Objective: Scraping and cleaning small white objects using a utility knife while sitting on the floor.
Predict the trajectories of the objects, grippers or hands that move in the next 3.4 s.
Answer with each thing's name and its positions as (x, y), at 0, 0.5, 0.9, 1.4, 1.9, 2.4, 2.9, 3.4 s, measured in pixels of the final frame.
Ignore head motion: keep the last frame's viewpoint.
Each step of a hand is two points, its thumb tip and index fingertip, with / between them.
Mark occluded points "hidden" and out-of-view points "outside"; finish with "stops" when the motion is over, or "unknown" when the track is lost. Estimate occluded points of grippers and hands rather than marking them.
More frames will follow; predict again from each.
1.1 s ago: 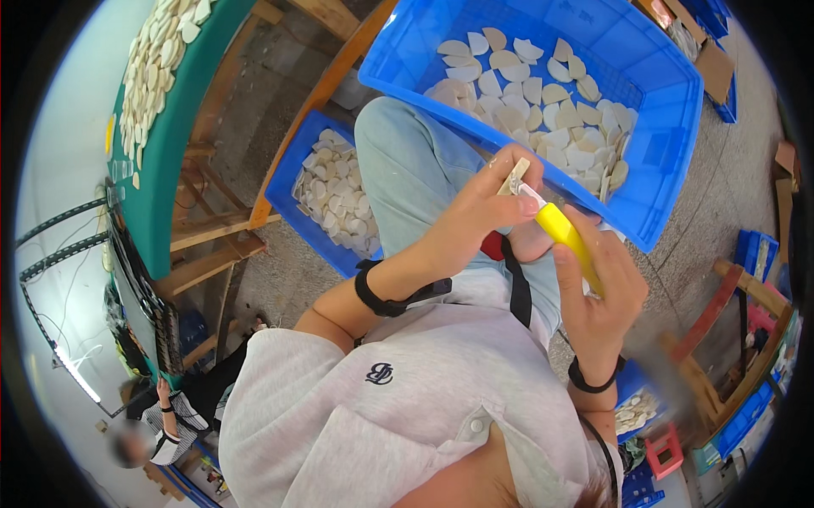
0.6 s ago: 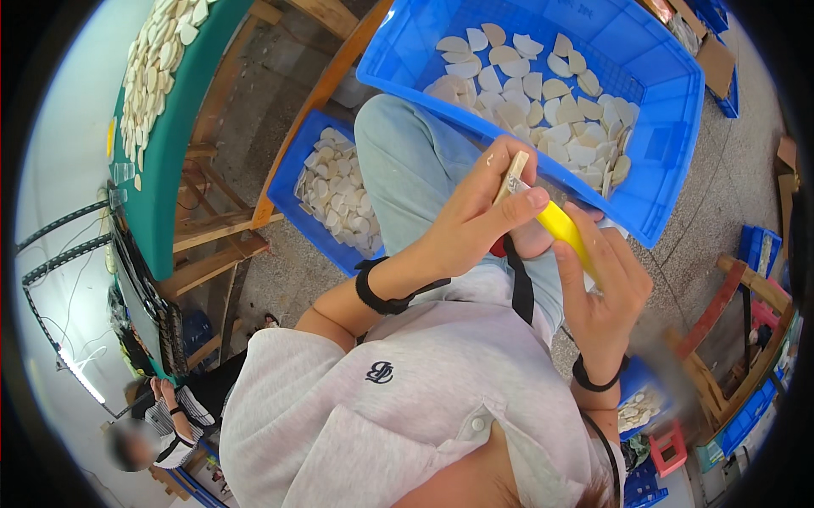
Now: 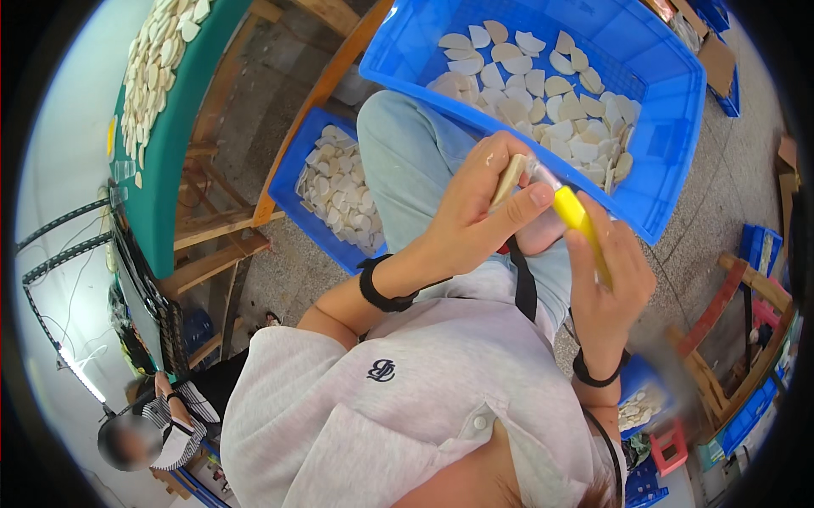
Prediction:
yellow utility knife: (574, 215) (563, 224) (574, 201) (565, 220) (559, 219) (562, 194) (597, 201) (558, 223)
off-white half-round piece: (509, 179) (505, 186) (500, 180) (504, 178) (500, 182) (490, 178) (483, 183) (502, 171)
left hand: (548, 192)/(528, 184) (542, 189)/(521, 189) (545, 187)/(517, 185) (547, 187)/(519, 178) (538, 184)/(516, 185) (520, 170)/(513, 182) (480, 130)/(493, 182) (514, 174)/(525, 179)
right hand: (569, 232)/(588, 195) (560, 241)/(577, 206) (566, 221)/(591, 188) (561, 239)/(578, 203) (555, 240)/(573, 202) (559, 214)/(579, 183) (593, 218)/(607, 194) (556, 237)/(573, 202)

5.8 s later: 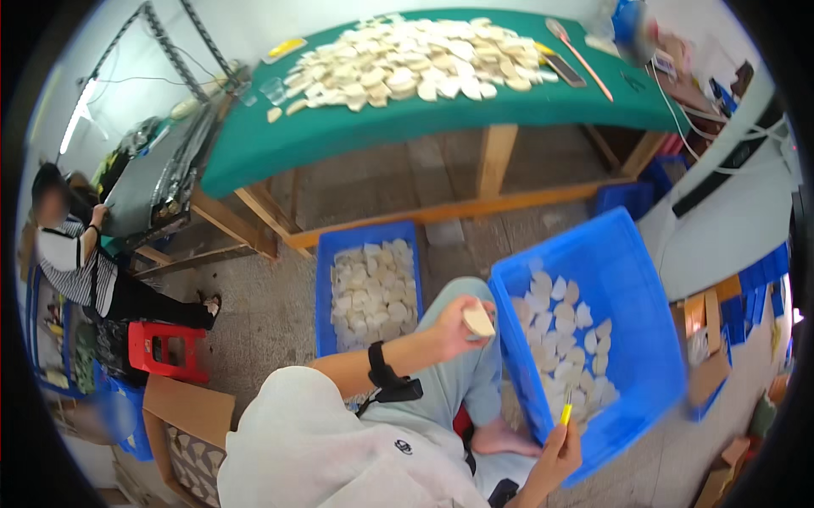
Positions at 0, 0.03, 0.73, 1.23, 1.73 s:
yellow utility knife: (566, 414) (564, 413) (579, 423) (586, 434) (605, 479)
off-white half-round piece: (478, 320) (467, 303) hidden hidden hidden
left hand: (475, 296)/(488, 305) (463, 283)/(475, 291) (511, 198)/(524, 183) (574, 352)/(589, 354) (526, 376)/(530, 371)
right hand: (562, 426)/(565, 417) (563, 422)/(566, 412) (574, 434)/(581, 426) (581, 442)/(585, 437) (597, 487)/(603, 479)

